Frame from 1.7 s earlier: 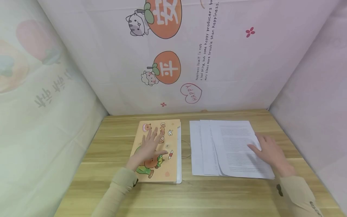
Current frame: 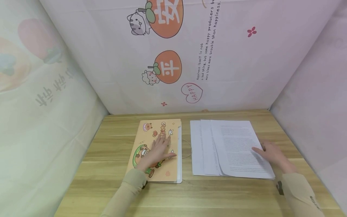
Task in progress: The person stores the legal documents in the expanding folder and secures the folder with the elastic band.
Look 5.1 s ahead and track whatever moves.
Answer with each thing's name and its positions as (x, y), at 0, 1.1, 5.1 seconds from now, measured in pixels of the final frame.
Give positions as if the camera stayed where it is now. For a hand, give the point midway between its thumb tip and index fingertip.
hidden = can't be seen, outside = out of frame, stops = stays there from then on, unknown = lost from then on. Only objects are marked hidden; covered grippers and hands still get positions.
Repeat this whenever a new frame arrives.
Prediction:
right hand: (259, 147) (259, 150) (266, 149)

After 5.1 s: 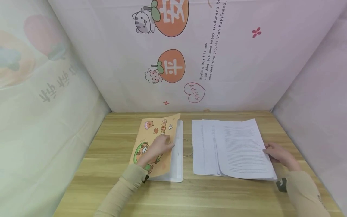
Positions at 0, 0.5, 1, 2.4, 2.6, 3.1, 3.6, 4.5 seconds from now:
stack of printed white documents: (243, 148) (243, 147) hidden (232, 139) (230, 139) (224, 137) (217, 137) (208, 137)
left hand: (175, 144) (174, 141) (174, 139) (173, 138) stops

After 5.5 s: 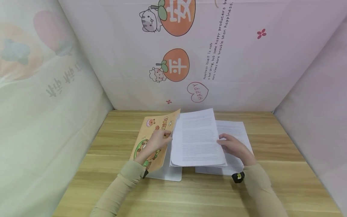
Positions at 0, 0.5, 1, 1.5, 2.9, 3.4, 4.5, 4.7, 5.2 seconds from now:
stack of printed white documents: (197, 138) (192, 140) (188, 142) (184, 141) (179, 141) (178, 142) (175, 144) (174, 144) (172, 146)
right hand: (220, 141) (215, 142) (211, 142) (207, 142) (198, 143) (196, 144) (186, 142) (184, 142) (181, 141)

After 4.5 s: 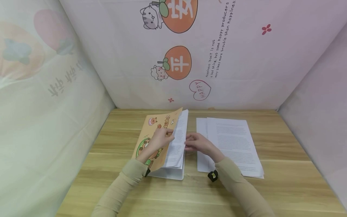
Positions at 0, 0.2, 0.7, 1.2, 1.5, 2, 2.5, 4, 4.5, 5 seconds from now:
stack of printed white documents: (177, 143) (176, 143) (174, 145) (172, 147) (171, 148) (171, 148) (174, 146) stops
right hand: (188, 141) (186, 142) (183, 141) (180, 141) (178, 142) (179, 141) (189, 139) (239, 141) (251, 143) (255, 144)

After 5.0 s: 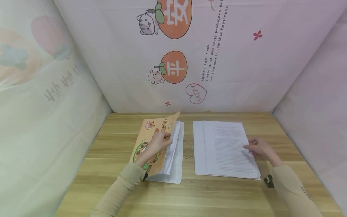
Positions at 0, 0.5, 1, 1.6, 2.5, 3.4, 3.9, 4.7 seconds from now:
right hand: (251, 145) (252, 148) (252, 150) (250, 152) (250, 151) (249, 149) (250, 150) (253, 145)

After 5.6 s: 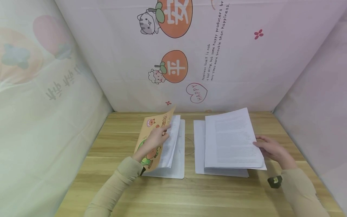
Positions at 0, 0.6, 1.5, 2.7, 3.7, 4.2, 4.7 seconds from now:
stack of printed white documents: (232, 140) (226, 138) (214, 136) (199, 136) (193, 137) (191, 139) (191, 140)
right hand: (255, 142) (249, 140) (236, 138) (222, 137) (215, 135) (214, 138) (213, 140)

